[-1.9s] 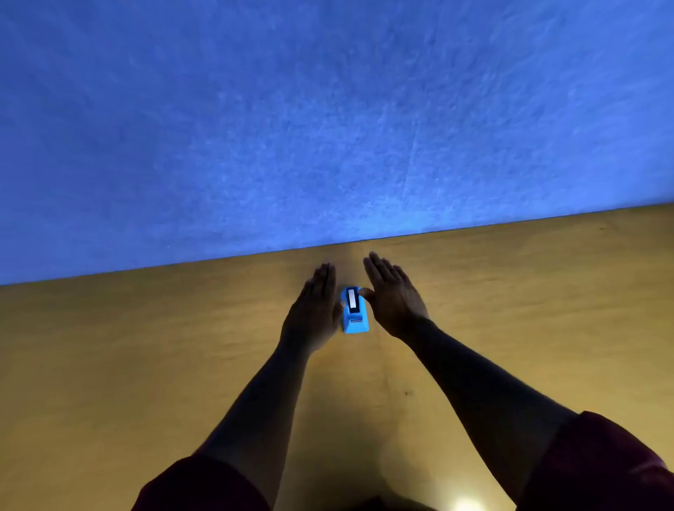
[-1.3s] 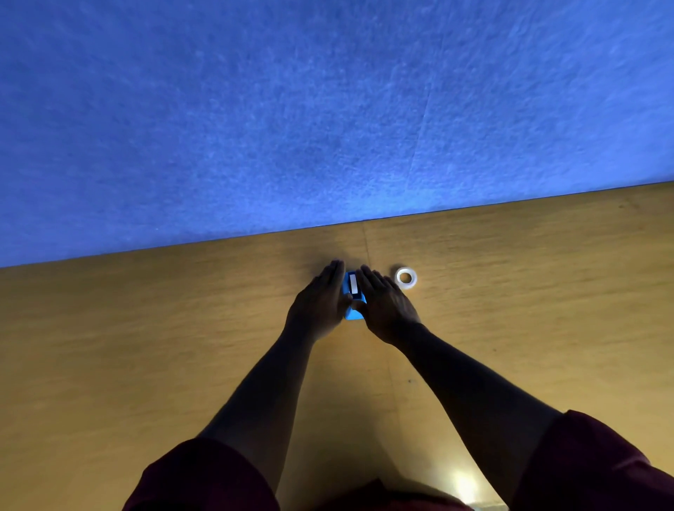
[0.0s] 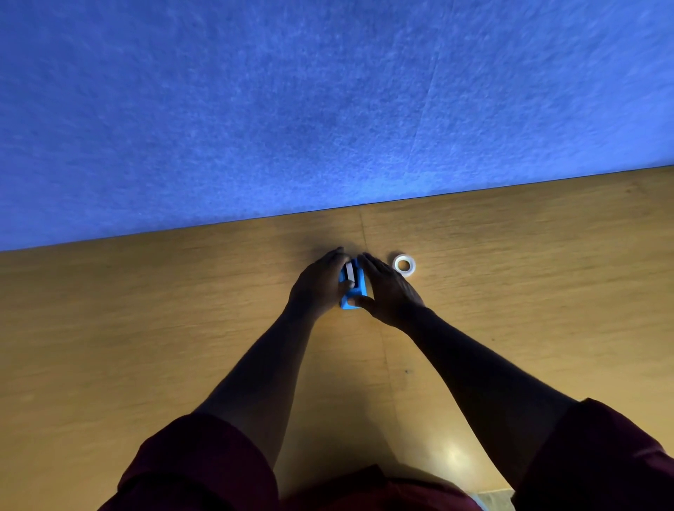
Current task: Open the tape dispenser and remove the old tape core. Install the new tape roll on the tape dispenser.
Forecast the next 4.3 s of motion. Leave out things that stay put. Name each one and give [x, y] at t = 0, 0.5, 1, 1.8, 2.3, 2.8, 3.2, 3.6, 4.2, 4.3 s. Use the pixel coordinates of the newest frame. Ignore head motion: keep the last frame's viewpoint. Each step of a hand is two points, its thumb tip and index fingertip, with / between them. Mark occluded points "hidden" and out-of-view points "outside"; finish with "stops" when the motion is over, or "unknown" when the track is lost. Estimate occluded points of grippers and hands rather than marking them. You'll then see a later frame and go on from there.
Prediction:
white tape roll: [350, 272] [349, 270] [348, 272] [350, 277] [349, 276] [351, 267] [337, 244] [338, 235] stops
black plastic spindle: [355, 272] [354, 271] [353, 273] [356, 277] [356, 276] [358, 268] [367, 255] [378, 249] stops
left hand: [351, 284]/[346, 255] [353, 280]/[347, 254] [353, 285]/[347, 258] [355, 291]/[352, 262] [351, 289]/[353, 258] [350, 281]/[353, 253] [336, 257]/[338, 228] [339, 250]/[338, 230] [345, 250]/[341, 230] [346, 250]/[341, 230]
right hand: [352, 300]/[362, 254] [352, 299]/[360, 255] [352, 299]/[364, 251] [359, 277]/[358, 273] [356, 277]/[355, 275] [360, 270]/[359, 265] [372, 258]/[373, 251] [381, 253]/[383, 245] [386, 253]/[387, 247] [386, 253]/[387, 247]

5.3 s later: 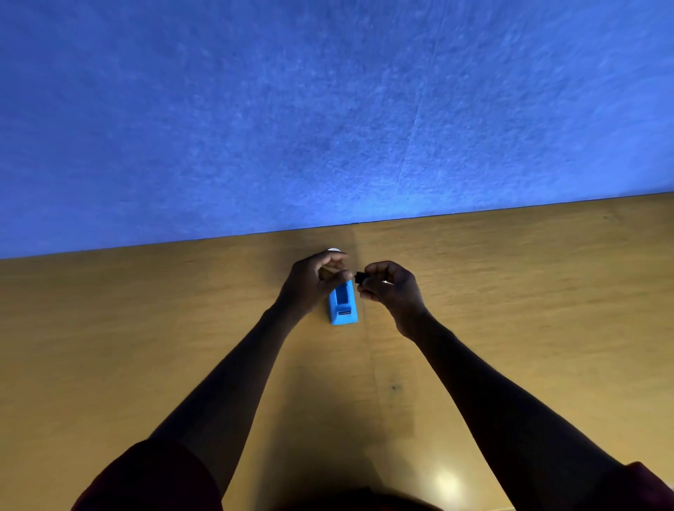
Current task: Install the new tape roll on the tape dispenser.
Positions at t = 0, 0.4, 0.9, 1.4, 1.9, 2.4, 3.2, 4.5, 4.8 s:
translucent tape roll: [394, 282] [394, 282] [394, 282] [388, 280] [385, 278] [362, 277] [331, 301] [326, 333] [325, 338]
black plastic spindle: [360, 278] [352, 282] [342, 282] [341, 277] [339, 275] [337, 277] [325, 291] [322, 311] [321, 314]
left hand: [350, 274]/[346, 259] [350, 289]/[348, 276] [340, 289]/[342, 278] [339, 284]/[339, 272] [339, 282]/[338, 270] [337, 284]/[334, 269] [328, 303]/[324, 289] [324, 327]/[322, 307] [315, 324]/[315, 303]
right hand: [364, 282]/[366, 273] [355, 288]/[359, 277] [388, 288]/[401, 268] [385, 295]/[392, 268] [386, 290]/[386, 267] [359, 286]/[361, 263] [334, 305]/[334, 277] [329, 327]/[327, 298] [329, 329]/[327, 300]

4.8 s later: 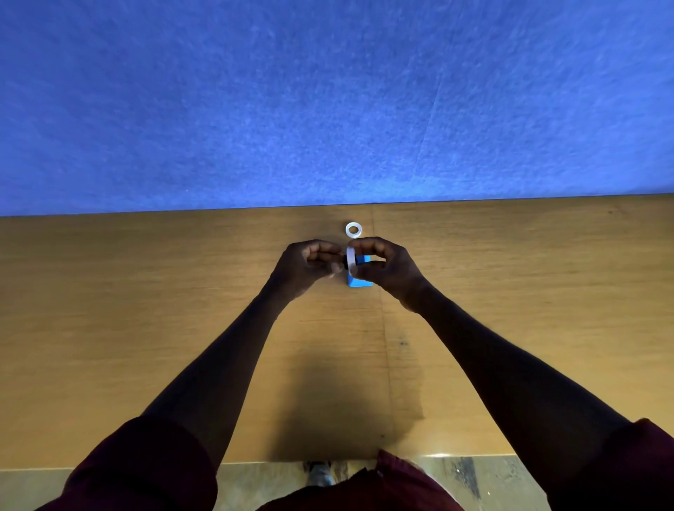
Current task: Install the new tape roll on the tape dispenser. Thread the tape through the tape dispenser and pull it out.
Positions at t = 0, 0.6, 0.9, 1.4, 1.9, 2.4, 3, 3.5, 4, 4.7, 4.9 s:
translucent tape roll: [351, 261] [354, 261] [355, 259] [355, 254] [355, 246] [358, 247] [359, 250] stops
black plastic spindle: [344, 261] [348, 259] [349, 259] [361, 253] [360, 245] [362, 247] [364, 250] [364, 252] [364, 253] hidden hidden
left hand: [338, 269]/[339, 252] [347, 270]/[347, 258] [347, 270]/[346, 255] [360, 275]/[358, 238] [357, 260]/[356, 231] [358, 259]/[358, 234] [361, 263]/[361, 238] [361, 264]/[360, 240] [361, 267]/[360, 231] [359, 286]/[351, 240] [359, 287]/[351, 240]
right hand: [352, 270]/[351, 248] [354, 271]/[354, 250] [355, 270]/[356, 247] [354, 264]/[361, 234] [369, 262]/[376, 235] [368, 283]/[372, 249] [367, 280]/[371, 243] [366, 279]/[371, 243] [364, 280]/[371, 245] [362, 252]/[358, 245] [361, 252]/[358, 247]

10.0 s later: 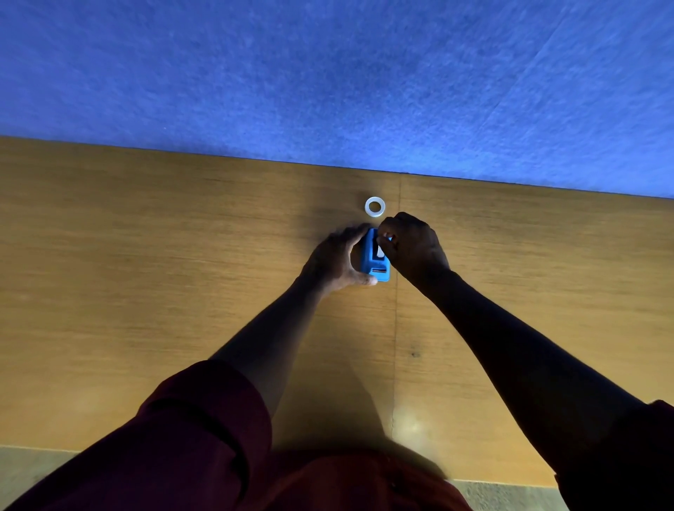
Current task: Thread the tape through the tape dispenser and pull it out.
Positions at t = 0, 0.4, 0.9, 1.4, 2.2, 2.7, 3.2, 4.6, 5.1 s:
right hand: [380, 238]/[382, 235] [380, 236]/[383, 237] [380, 239]/[382, 234] [380, 252]/[380, 232] [382, 246]/[379, 231] [382, 241]/[381, 236] [384, 240]/[389, 239] [383, 243]/[382, 237] [383, 235]/[389, 237]

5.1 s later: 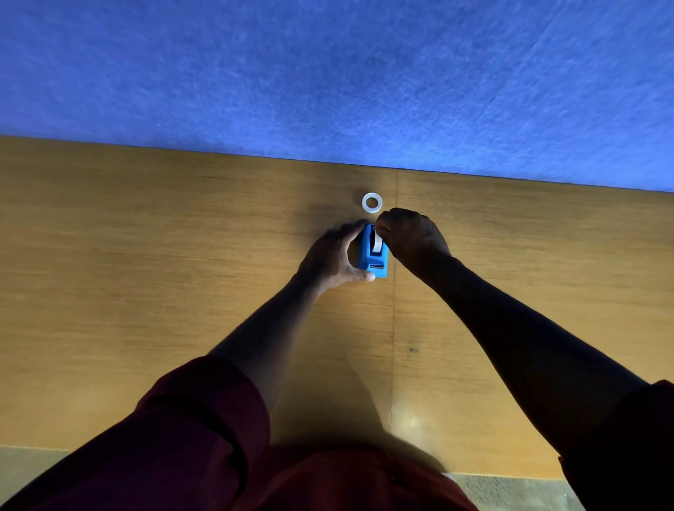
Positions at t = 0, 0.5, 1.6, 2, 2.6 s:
right hand: [381, 231]/[386, 234] [380, 233]/[387, 236] [387, 264]/[389, 273] [380, 274]/[384, 276] [380, 276]/[381, 280]

